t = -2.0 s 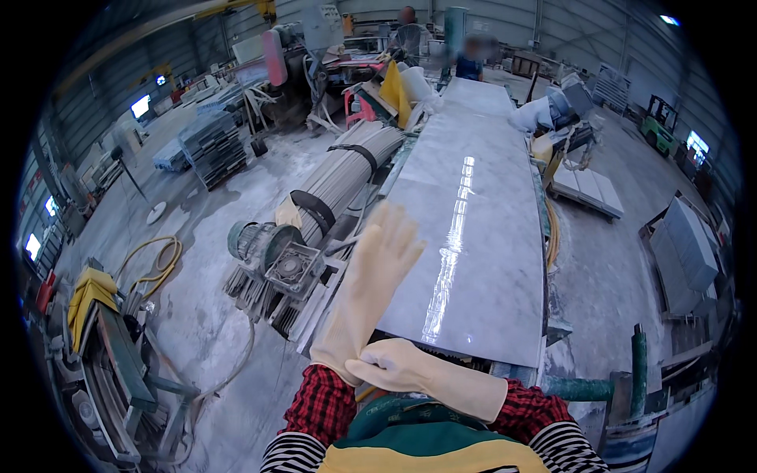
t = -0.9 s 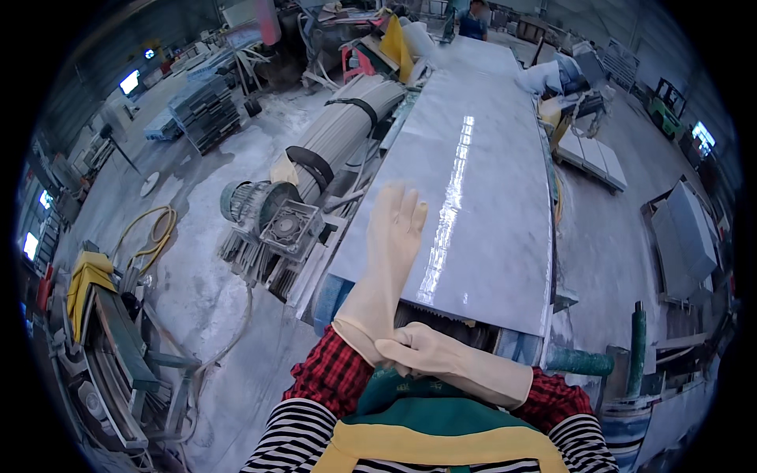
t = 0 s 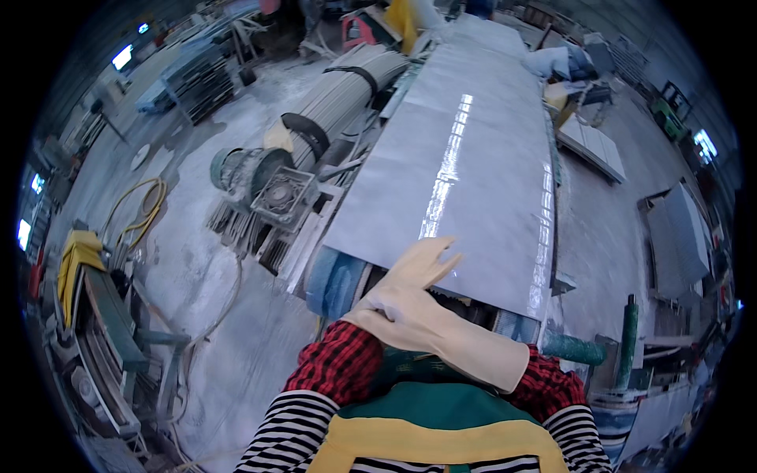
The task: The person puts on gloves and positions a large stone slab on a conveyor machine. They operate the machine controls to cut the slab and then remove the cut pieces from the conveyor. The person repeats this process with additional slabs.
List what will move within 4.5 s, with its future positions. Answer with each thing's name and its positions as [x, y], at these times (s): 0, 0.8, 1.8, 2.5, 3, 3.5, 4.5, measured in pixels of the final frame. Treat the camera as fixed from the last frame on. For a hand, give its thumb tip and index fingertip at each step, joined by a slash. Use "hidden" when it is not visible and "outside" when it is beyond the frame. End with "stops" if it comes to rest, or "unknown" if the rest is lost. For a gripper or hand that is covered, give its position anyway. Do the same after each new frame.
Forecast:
large polished grey-white stone slab: [452, 201] [472, 194] stops
left hand: [453, 264]/[451, 239] [361, 237]/[357, 211] [365, 245]/[360, 213] [384, 233]/[380, 203] [389, 233]/[384, 203] [389, 234]/[382, 202] [382, 232]/[380, 202]
right hand: [358, 316]/[367, 316] [515, 284]/[532, 267] [510, 282]/[526, 261] [508, 282]/[525, 261] [505, 276]/[526, 257] [505, 276]/[524, 256] [503, 272]/[520, 255]

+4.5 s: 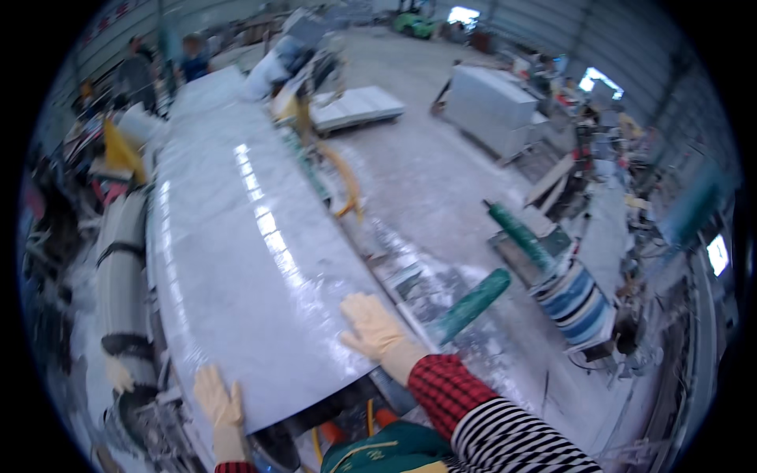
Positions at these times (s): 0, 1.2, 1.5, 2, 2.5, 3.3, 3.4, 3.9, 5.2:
large polished grey-white stone slab: [260, 307] [260, 273] [260, 273] [261, 304] [255, 306] stops

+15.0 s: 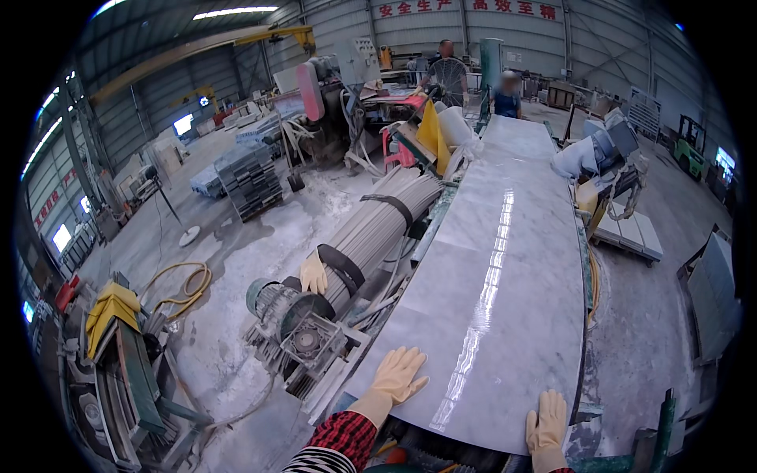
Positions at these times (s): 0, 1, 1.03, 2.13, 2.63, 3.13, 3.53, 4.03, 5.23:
large polished grey-white stone slab: [488, 337] [487, 337] [487, 337] [471, 350] [476, 345] [474, 344] [471, 346] [466, 347] [462, 344]
left hand: [425, 378]/[422, 355] [423, 377]/[420, 353] [423, 378]/[420, 353] [428, 417]/[421, 384] [423, 426]/[422, 383] stops

